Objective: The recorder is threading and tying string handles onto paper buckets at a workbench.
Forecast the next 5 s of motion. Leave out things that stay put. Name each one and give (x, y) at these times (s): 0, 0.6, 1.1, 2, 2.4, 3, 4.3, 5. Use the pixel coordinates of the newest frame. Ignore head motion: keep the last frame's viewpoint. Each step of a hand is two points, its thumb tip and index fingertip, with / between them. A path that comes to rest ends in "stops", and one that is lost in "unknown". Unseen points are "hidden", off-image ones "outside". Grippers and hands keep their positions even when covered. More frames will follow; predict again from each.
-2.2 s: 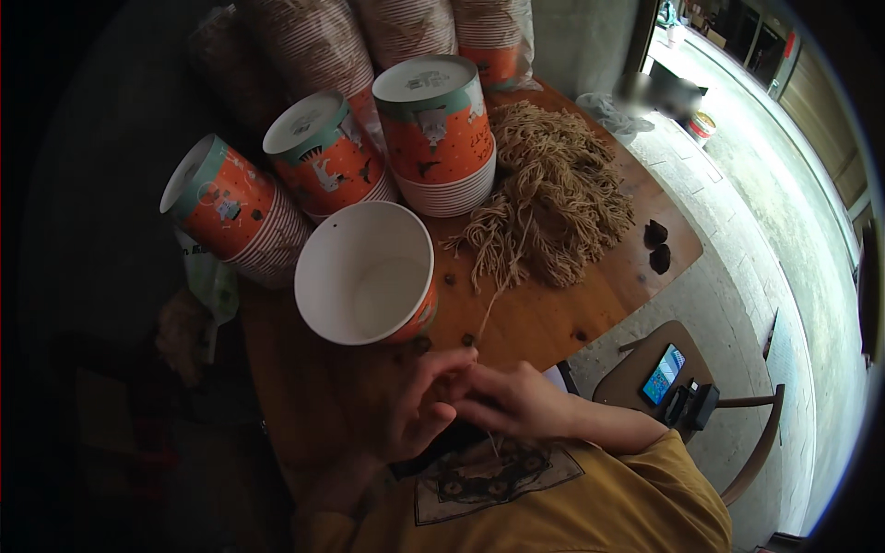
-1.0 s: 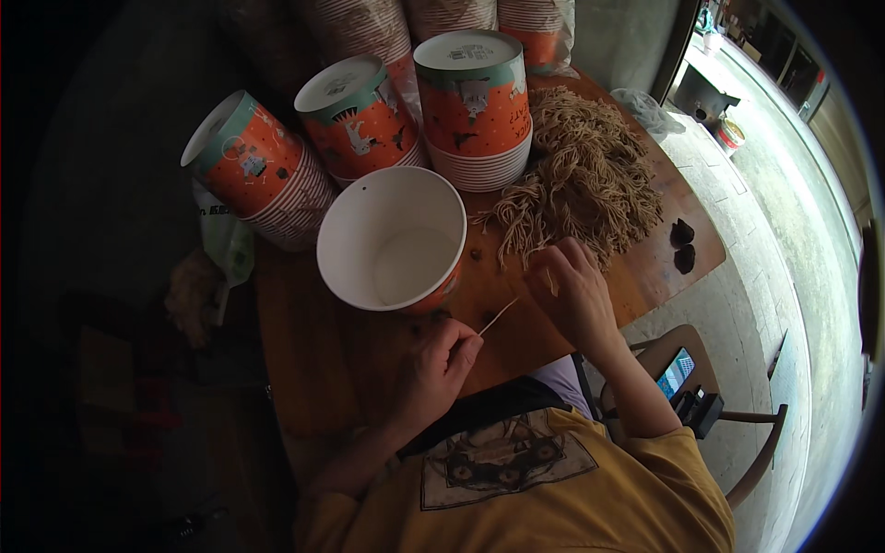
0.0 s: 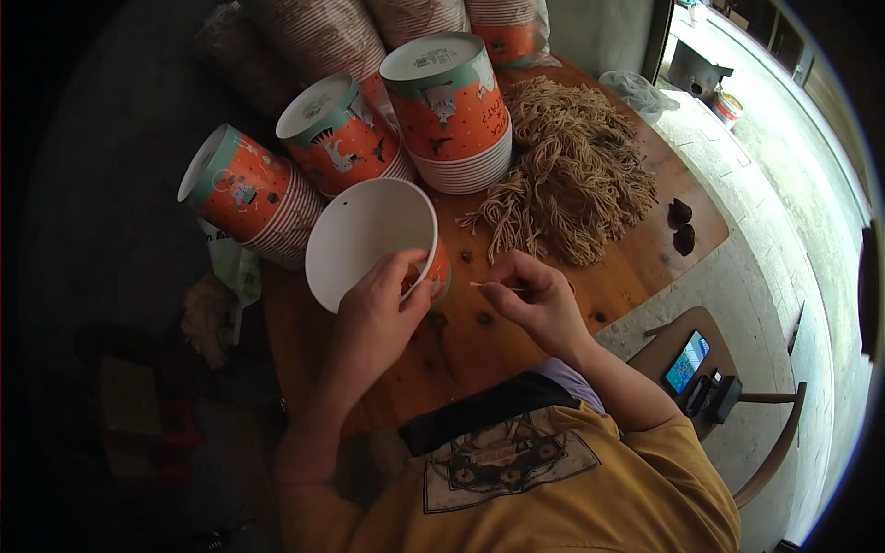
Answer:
orange Halloween paper bucket: (379, 250) (392, 264) (385, 259) (381, 276) (391, 251) (365, 271) (353, 263) (369, 264)
piece of tan string: (534, 290) (490, 283) (486, 276) (481, 305) (480, 307) (479, 284) (487, 279) (480, 287)
left hand: (428, 284)/(414, 259) (350, 282)/(357, 263) (335, 286)/(348, 252) (343, 296)/(359, 259) (331, 308)/(348, 277) (364, 225)/(370, 211) (405, 293)/(399, 264) (364, 268)/(362, 233)
right hand: (486, 293)/(490, 294) (434, 291)/(439, 290) (436, 281)/(441, 280) (426, 324)/(431, 318) (423, 328)/(427, 322) (427, 294)/(430, 287) (426, 286)/(429, 278) (427, 302)/(419, 290)

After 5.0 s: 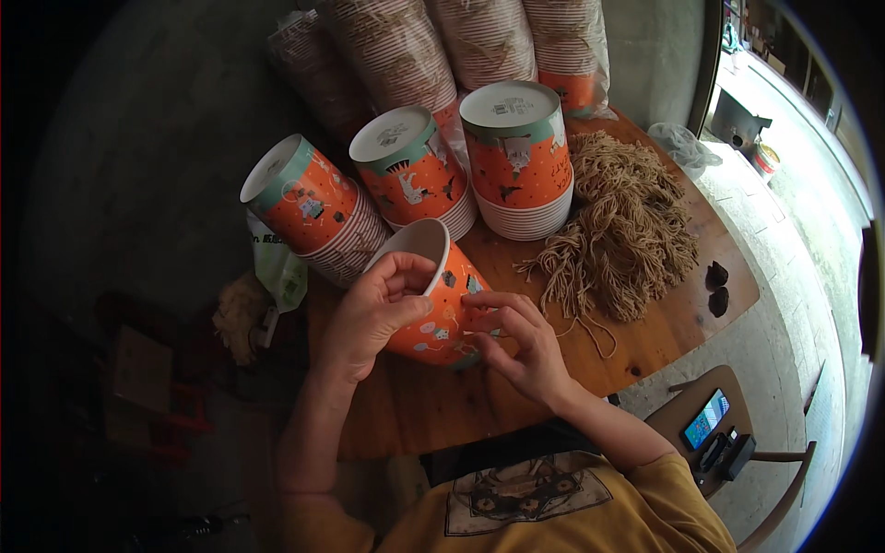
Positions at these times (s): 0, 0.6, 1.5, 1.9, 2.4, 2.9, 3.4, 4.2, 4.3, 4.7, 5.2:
piece of tan string: (532, 332) (540, 324) (534, 316) (537, 318) (540, 318) (545, 318) (512, 300) (524, 302) (515, 306) (508, 294) (511, 295)
left hand: (429, 301)/(429, 267) (439, 303)/(438, 261) (460, 313)/(464, 284) (468, 322)/(474, 288) (474, 326)/(479, 293) (485, 309)/(485, 312) (463, 256)/(466, 263) (493, 280)/(498, 283) (491, 279)/(497, 281) (495, 285)/(497, 285) (492, 304)/(496, 293)
right hand: (481, 340)/(476, 328) (485, 334)/(484, 322) (477, 311)/(484, 302) (484, 316)/(490, 308) (491, 315)/(497, 310) (499, 316)/(505, 316) (521, 304)/(522, 292) (514, 254)/(516, 246) (517, 281)/(519, 272) (496, 319)/(508, 314) (500, 335)/(510, 327)

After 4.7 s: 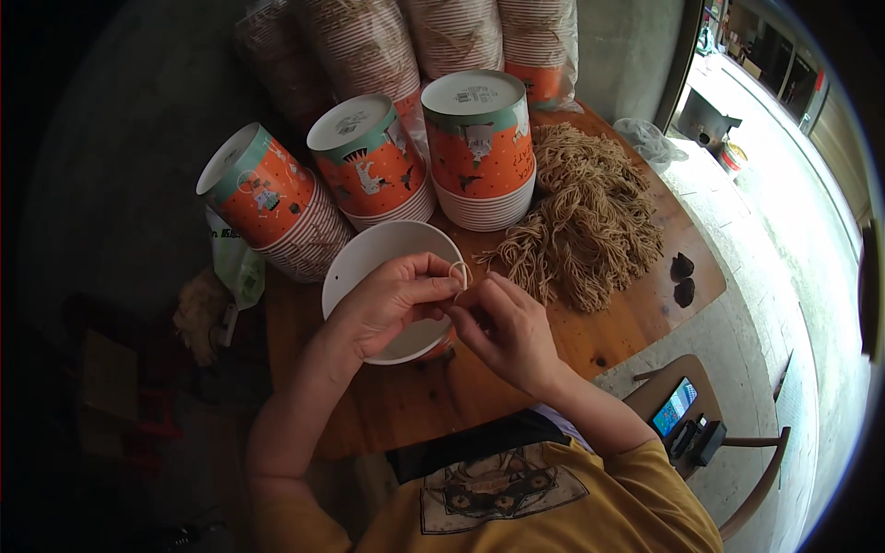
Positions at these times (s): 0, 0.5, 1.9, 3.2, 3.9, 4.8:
piece of tan string: (469, 286) (473, 288) (488, 295) (482, 292) stops
left hand: (455, 278)/(458, 278) (453, 297)/(456, 286) (464, 295)/(466, 287) (463, 299)/(493, 238) (457, 307)/(483, 242) (465, 301)/(463, 293)
right hand: (457, 312)/(469, 307) (462, 329)/(472, 320) (476, 293)/(483, 287) (485, 294)/(484, 288) (483, 299)/(493, 297) (480, 302)/(489, 301)

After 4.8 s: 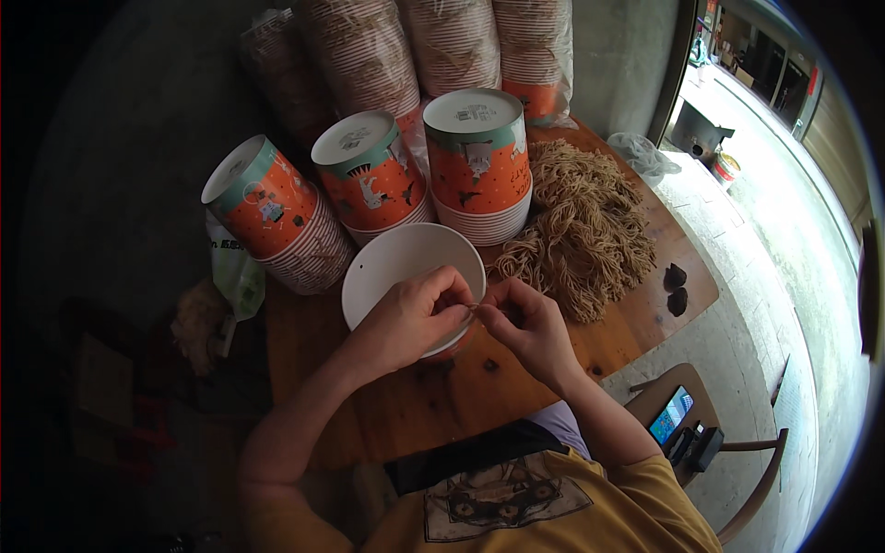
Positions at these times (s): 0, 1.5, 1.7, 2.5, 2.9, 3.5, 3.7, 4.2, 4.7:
left hand: (464, 313)/(462, 305) (467, 306)/(469, 288) (470, 306)/(474, 283) (475, 317)/(478, 295) (463, 301)/(466, 289) (467, 299)/(464, 296) (468, 295)/(464, 295) (465, 295)/(463, 289) (466, 297)/(466, 287)

